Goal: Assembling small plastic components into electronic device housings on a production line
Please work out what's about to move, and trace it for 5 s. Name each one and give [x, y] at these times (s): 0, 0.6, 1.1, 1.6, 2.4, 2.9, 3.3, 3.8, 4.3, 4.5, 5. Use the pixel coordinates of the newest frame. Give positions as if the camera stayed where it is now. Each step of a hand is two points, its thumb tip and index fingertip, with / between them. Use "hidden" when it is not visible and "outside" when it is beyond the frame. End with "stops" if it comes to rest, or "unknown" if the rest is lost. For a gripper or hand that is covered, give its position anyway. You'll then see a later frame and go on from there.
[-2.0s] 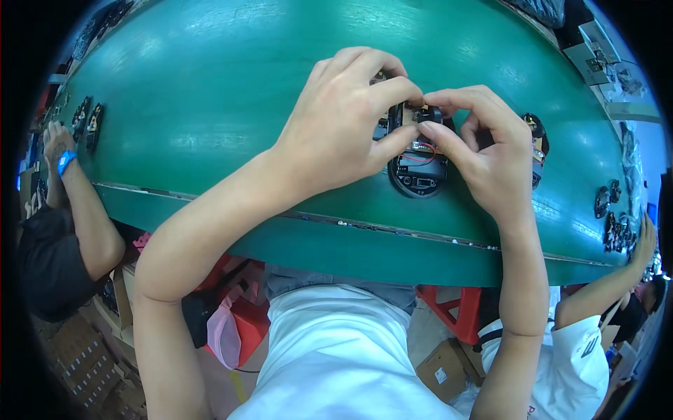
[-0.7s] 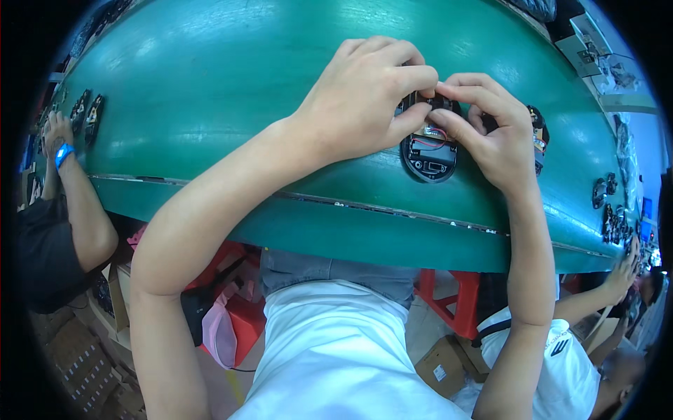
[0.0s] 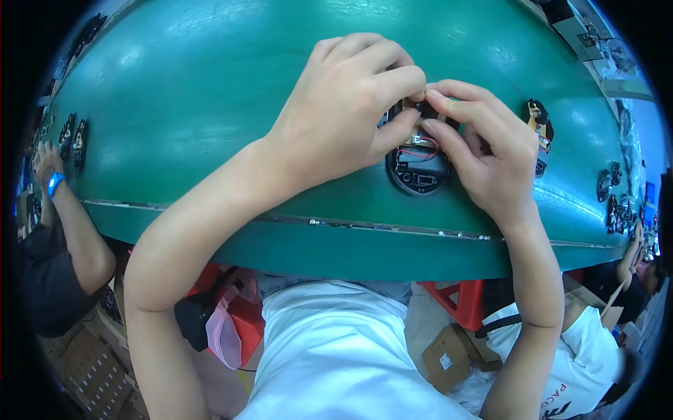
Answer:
open black mouse base with circuit board: [417, 147] [435, 141] [454, 138] [460, 140] [456, 152] [463, 156] [445, 161] [443, 158] [472, 214] stops
open black mouse base with circuit board: [375, 126] [375, 126] [375, 126] [375, 126] [375, 126] [375, 126] [375, 126] [375, 126] [375, 126] [380, 122] [388, 108]
black scroll wheel: [426, 110] [440, 101] [444, 117] [447, 119] [447, 124] [451, 127] [440, 139] [444, 138] [460, 146] stops
black scroll wheel: hidden hidden hidden hidden hidden hidden hidden hidden hidden [527, 92] [506, 93]
left hand: [405, 109]/[408, 94] [422, 110]/[428, 91] [409, 119]/[419, 103] [406, 122]/[420, 104] [414, 127]/[427, 112] [409, 127]/[427, 112] [401, 137]/[423, 116] [404, 141]/[427, 116] [401, 107]/[422, 59] [375, 72]/[394, 48] [366, 71]/[381, 47]
right hand: [431, 122]/[436, 97] [449, 111]/[450, 94] [454, 127]/[456, 112] [456, 132]/[455, 104] [454, 140]/[460, 118] [451, 136]/[462, 117] [444, 152]/[450, 127] [449, 154]/[454, 133] [542, 97]/[519, 77] [547, 110]/[526, 71] [507, 95]/[488, 69]

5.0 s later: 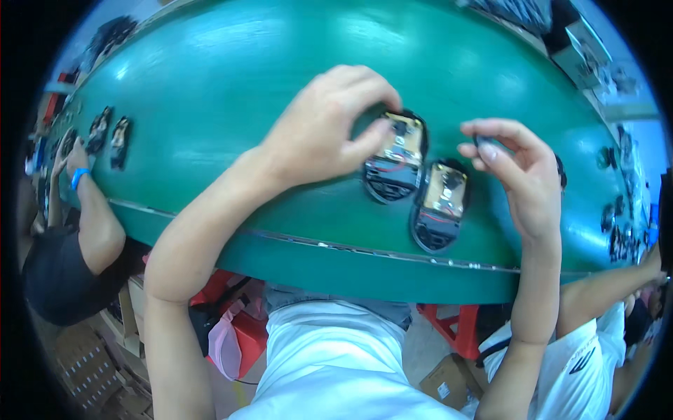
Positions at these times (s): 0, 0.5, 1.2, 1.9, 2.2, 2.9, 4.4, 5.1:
open black mouse base with circuit board: [395, 154] [433, 165] [438, 169] [441, 179] [436, 181] [417, 185] [423, 158] [427, 159]
black scroll wheel: [485, 144] hidden hidden hidden hidden [433, 153] [422, 129] [422, 129]
left hand: [379, 128]/[391, 109] [424, 149]/[426, 141] [427, 148]/[424, 137] [432, 154]/[429, 145] [430, 153]/[430, 145] [414, 158]/[417, 148] [395, 155]/[406, 117] [391, 156]/[410, 118]
right hand: [484, 146]/[473, 125] [472, 159]/[473, 144] [432, 134]/[436, 117] [448, 154]/[446, 135] [448, 151]/[444, 139] [437, 168]/[444, 148] [435, 140]/[428, 117] [464, 143]/[437, 124]

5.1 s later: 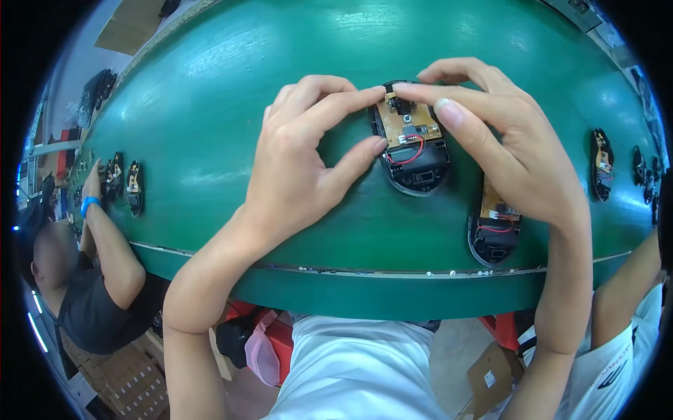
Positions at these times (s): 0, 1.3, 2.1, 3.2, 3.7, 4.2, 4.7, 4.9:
open black mouse base with circuit board: [411, 138] [432, 147] [443, 153] [490, 151] stops
black scroll wheel: [403, 105] [434, 105] [446, 111] hidden hidden hidden hidden hidden
left hand: [369, 144]/[377, 94] [397, 114]/[410, 93] [407, 117]/[415, 93] [335, 149]/[334, 132] [348, 162]/[347, 138] [353, 179]/[344, 149] [348, 188]/[349, 151] [331, 189]/[332, 146]
right hand: [446, 109]/[410, 92] [444, 123]/[439, 93] [457, 126]/[455, 97] outside unknown

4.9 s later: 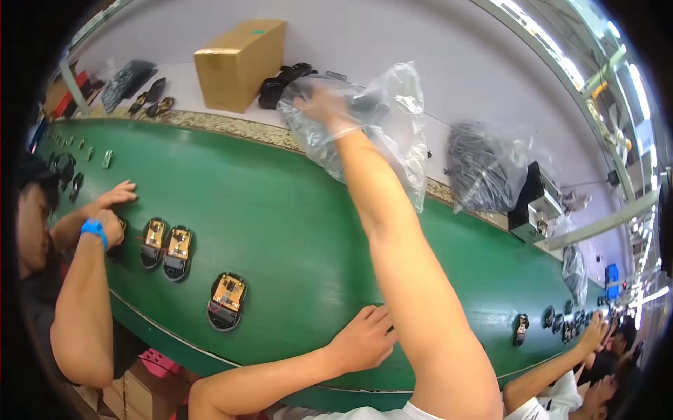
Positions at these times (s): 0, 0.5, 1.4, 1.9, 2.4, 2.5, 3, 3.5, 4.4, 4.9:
clear plastic bag of black wheels: [363, 131] [369, 129] [350, 129] [359, 125] [385, 114] [372, 123] [361, 124] [361, 124] [361, 124] [341, 92]
bunch of black scroll wheels: hidden hidden hidden hidden [385, 78] [373, 83] [403, 126] [350, 289] [372, 304] [365, 293]
left hand: [389, 345]/[401, 328] [386, 345]/[395, 333] [387, 352]/[400, 336] [393, 349]/[397, 338] [401, 346]/[409, 334] [394, 347]/[402, 334] [390, 345]/[402, 335] [339, 272]/[343, 267] [374, 285]/[376, 234] [373, 317]/[386, 273]
right hand: [291, 104]/[312, 84] [300, 100]/[314, 99] [277, 106]/[291, 99] [292, 89]/[305, 91] [391, 61]/[381, 61] [384, 66]/[375, 68] [418, 104]/[400, 100] [344, 262]/[348, 248] [395, 163]/[439, 144] [402, 95]/[402, 75]

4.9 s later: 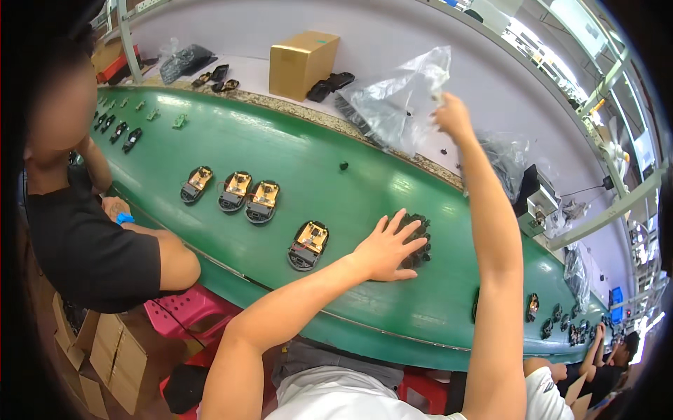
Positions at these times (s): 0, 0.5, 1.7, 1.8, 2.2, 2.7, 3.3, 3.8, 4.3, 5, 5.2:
open black mouse base with circuit board: [308, 246] [308, 246] [308, 246] [308, 246] [308, 246] [308, 246] [343, 288] [372, 308] [391, 307] stops
clear plastic bag of black wheels: [394, 105] [387, 102] [391, 90] [384, 102] [384, 102] [384, 102] [384, 102] [384, 102] hidden hidden hidden
black scroll wheel: hidden hidden hidden hidden hidden hidden [420, 263] [382, 290] [406, 282] [421, 291] [407, 318]
left hand: [412, 276]/[423, 240] [407, 276]/[420, 242] [404, 277]/[419, 248] [404, 275]/[419, 247] [415, 272]/[425, 246] [399, 266]/[407, 233] [338, 319]/[354, 294] [364, 298]/[367, 284] [383, 300]/[390, 283] [371, 312]/[394, 290] [370, 309]/[395, 293]
right hand: [435, 112]/[435, 98] [369, 117]/[406, 101] [436, 60]/[431, 52] [433, 52]/[430, 36] [259, 171]/[254, 156] [410, 179]/[409, 172] [422, 270]/[425, 253] [383, 299]/[386, 285] [405, 289]/[409, 274] [418, 302]/[421, 284] [408, 322]/[411, 306]

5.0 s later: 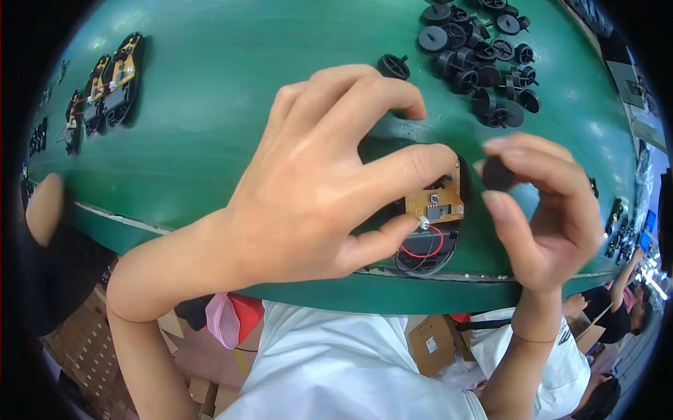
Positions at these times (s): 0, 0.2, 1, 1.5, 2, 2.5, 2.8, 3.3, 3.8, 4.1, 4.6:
open black mouse base with circuit board: [432, 210] [423, 211] [427, 214] [429, 212] [439, 222] [448, 228] [448, 228] [451, 232] [469, 236] [469, 232] [526, 226]
black scroll wheel: [497, 173] [458, 241] [479, 194] [453, 181] [472, 184] [477, 191] [476, 184] [481, 197] [495, 201] stops
black scroll wheel: [393, 67] [393, 67] [393, 67] [393, 67] [393, 67] hidden hidden hidden hidden [454, 79] [435, 106]
left hand: [378, 214]/[431, 164] [375, 206]/[432, 173] [382, 232]/[420, 227] [381, 223]/[420, 220] [425, 194]/[460, 173] [448, 188]/[462, 173] [452, 195]/[468, 180] [457, 195]/[475, 182] [474, 205]/[489, 198] [444, 117]/[470, 91] [417, 117]/[443, 112]
right hand: [487, 198]/[502, 159] [459, 243]/[473, 218] [477, 211]/[490, 184] [456, 196]/[469, 170] [475, 198]/[488, 178] [483, 203]/[496, 194] [479, 200]/[493, 184] [487, 202]/[500, 206] [498, 221]/[506, 186] [523, 208]/[525, 185] [502, 243]/[503, 238]

